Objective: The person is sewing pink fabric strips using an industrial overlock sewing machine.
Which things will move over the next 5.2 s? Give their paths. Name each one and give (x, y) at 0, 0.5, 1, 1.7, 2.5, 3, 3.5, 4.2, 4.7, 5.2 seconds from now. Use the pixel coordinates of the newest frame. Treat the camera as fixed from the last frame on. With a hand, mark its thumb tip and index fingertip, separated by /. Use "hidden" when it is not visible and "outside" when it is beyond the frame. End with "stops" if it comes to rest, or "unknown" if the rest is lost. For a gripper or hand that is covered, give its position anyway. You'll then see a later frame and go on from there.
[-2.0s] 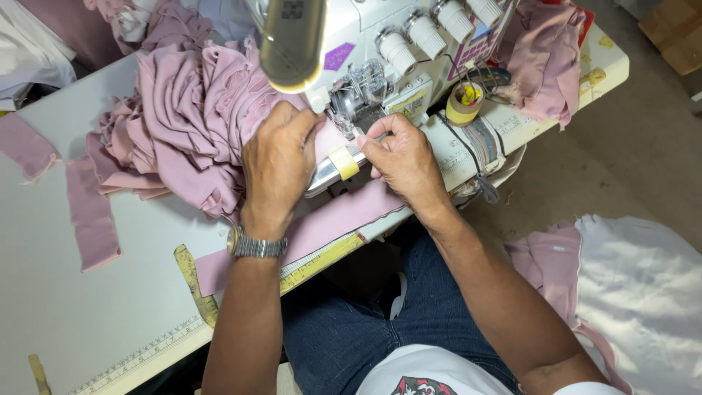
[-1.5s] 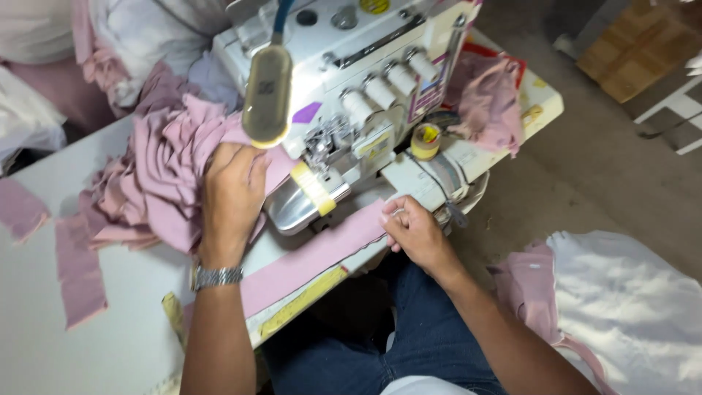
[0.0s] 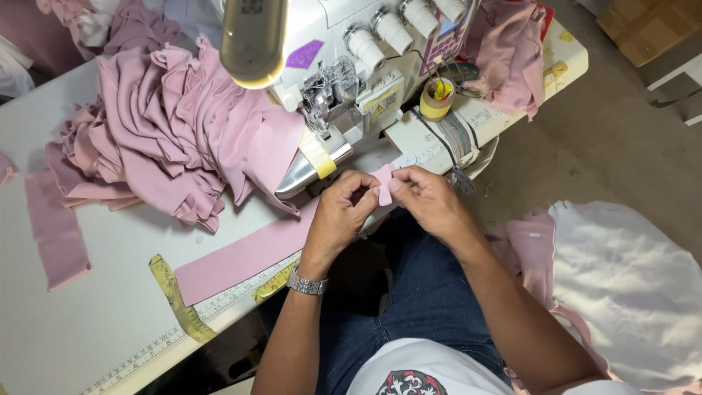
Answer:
pink fabric strip: (280, 240) (269, 242) (275, 221) (339, 241) (330, 191) (319, 146) (271, 106) (267, 135) stops
pink fabric strip: hidden hidden (295, 220) (295, 220) (295, 220) (295, 220) (295, 220) (276, 236) (324, 204) (245, 264)
left hand: (377, 190)/(379, 190) (359, 205)/(359, 197) (138, 300)/(130, 267) (346, 216)/(343, 219) (328, 170)/(331, 167) (307, 130)/(311, 127) (261, 90)/(257, 88) (386, 182)/(385, 179) (321, 221)/(313, 193) (118, 327)/(73, 310)
right hand: (393, 181)/(389, 181) (377, 184)/(380, 190) (402, 151)/(399, 154) (353, 216)/(347, 220) (348, 163)/(345, 160) (340, 142)/(343, 132) (355, 147)/(357, 139) (429, 162)/(427, 162) (376, 169)/(373, 183) (389, 187)/(387, 189)

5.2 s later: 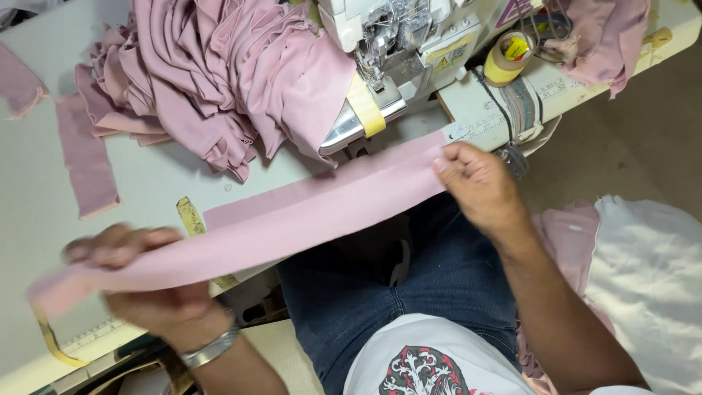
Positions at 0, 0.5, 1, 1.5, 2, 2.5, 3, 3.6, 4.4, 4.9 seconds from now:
pink fabric strip: (280, 233) (398, 224) (392, 220) (389, 118) (379, 106) (321, 97) stops
pink fabric strip: (285, 197) (285, 197) (285, 197) (285, 197) (285, 197) (285, 197) (313, 206) (308, 201) (307, 201) (273, 194)
left hand: (145, 278)/(101, 256) (402, 193)/(402, 198) (399, 193)/(388, 188) (373, 107)/(378, 105) (349, 93)/(356, 87) (338, 135)/(341, 135) (432, 159)/(428, 159) (422, 159)/(418, 157) (376, 192)/(359, 174) (200, 208)/(198, 187)
right hand: (436, 163)/(433, 165) (408, 194)/(402, 196) (400, 196)/(392, 201) (403, 114)/(401, 94) (392, 110)/(391, 95) (472, 152)/(469, 147) (473, 147)/(467, 145) (422, 157)/(421, 162) (371, 173)/(368, 176) (434, 127)/(422, 131)

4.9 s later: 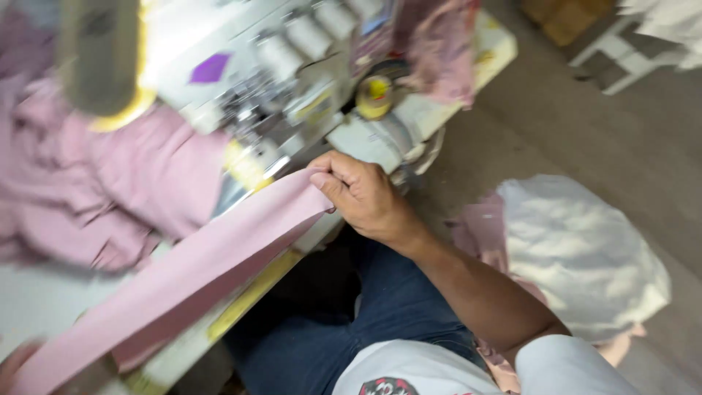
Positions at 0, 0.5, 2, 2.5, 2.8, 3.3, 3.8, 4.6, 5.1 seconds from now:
pink fabric strip: (181, 274) (259, 258) (290, 242) (261, 175) (243, 165) (210, 172) stops
pink fabric strip: (203, 305) (203, 305) (203, 305) (203, 305) (203, 305) (240, 260) (242, 256) (243, 289) (322, 253)
left hand: (112, 309)/(103, 288) (169, 311)/(165, 303) (274, 220)/(273, 210) (242, 163)/(247, 157) (222, 146)/(232, 151) (346, 191)/(336, 179) (352, 205)/(339, 199) (167, 366)/(55, 338) (299, 232)/(300, 235)
right hand: (317, 171)/(309, 177) (323, 203)/(314, 207) (304, 201)/(298, 202) (282, 165)/(284, 152) (279, 158)/(286, 152) (382, 154)/(380, 157) (345, 180)/(343, 191) (330, 206)/(325, 209) (306, 232)/(298, 235)

